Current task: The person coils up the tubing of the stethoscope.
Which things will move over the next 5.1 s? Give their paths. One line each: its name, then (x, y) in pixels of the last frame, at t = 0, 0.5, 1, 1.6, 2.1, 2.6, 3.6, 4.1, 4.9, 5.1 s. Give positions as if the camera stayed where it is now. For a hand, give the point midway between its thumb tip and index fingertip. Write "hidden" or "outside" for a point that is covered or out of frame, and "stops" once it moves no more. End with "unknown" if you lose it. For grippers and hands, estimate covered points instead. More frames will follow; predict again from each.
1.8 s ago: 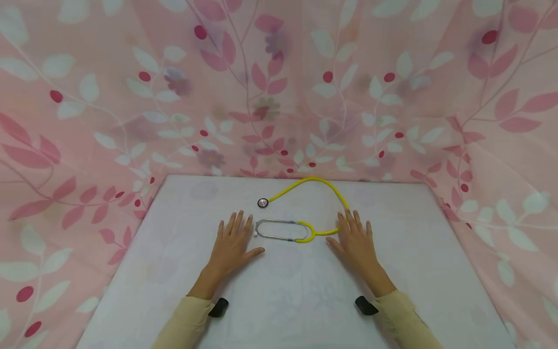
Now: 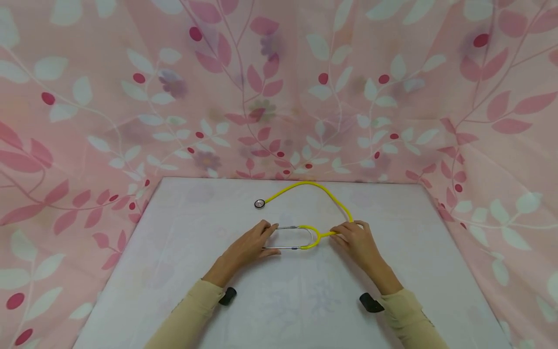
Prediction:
yellow stethoscope: (318, 236) (318, 236) (316, 237) (315, 232) (305, 233) (297, 223) (288, 229) stops
right hand: (331, 237) (330, 238) (336, 236) (310, 223) (288, 233) (287, 248) (286, 243) (288, 240) (281, 236) (284, 231)

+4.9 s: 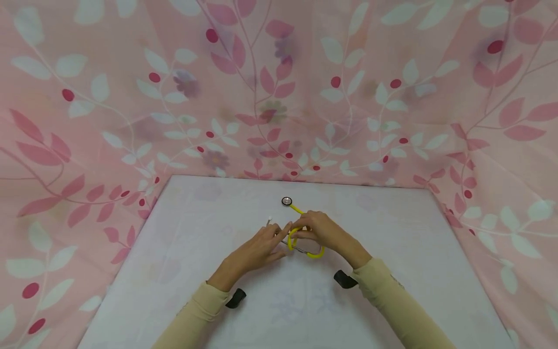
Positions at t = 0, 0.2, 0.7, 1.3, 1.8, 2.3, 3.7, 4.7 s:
yellow stethoscope: (296, 234) (297, 231) (300, 233) (297, 222) (292, 221) (288, 223) (304, 245) (301, 231)
left hand: (287, 240) (290, 241) (292, 242) (286, 230) (277, 221) (278, 221) (298, 247) (293, 235)
right hand: (289, 236) (292, 232) (296, 223) (300, 232) (297, 249) (293, 258) (306, 230) (303, 234)

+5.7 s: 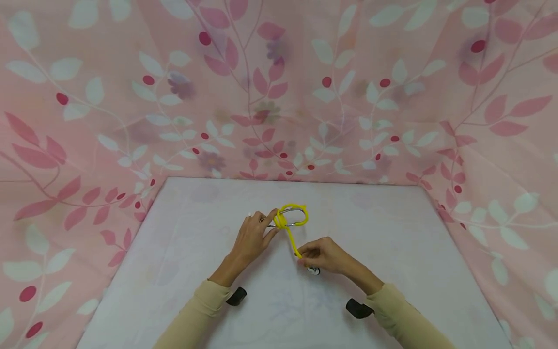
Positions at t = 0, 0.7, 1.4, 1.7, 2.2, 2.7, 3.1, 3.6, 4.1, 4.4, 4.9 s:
yellow stethoscope: (285, 222) (288, 229) (284, 222) (286, 222) (291, 234) (297, 240) (300, 245) (296, 240) stops
left hand: (276, 222) (281, 228) (275, 222) (278, 222) (285, 235) (292, 241) (294, 246) (291, 241) stops
right hand: (296, 261) (293, 255) (292, 252) (292, 247) (295, 237) (300, 228) (303, 230) (301, 232) (301, 235) (302, 238) (303, 241)

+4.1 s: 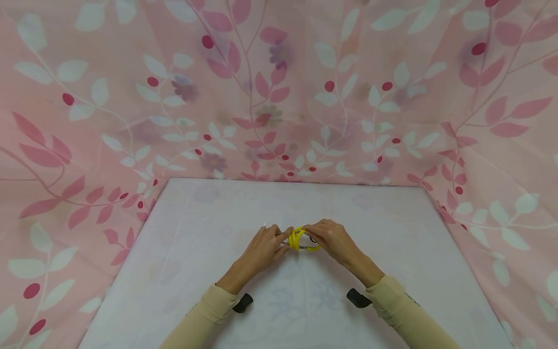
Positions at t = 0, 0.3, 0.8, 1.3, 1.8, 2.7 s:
right hand: (303, 235) (304, 238) (305, 241) (307, 243) (307, 243) (311, 252)

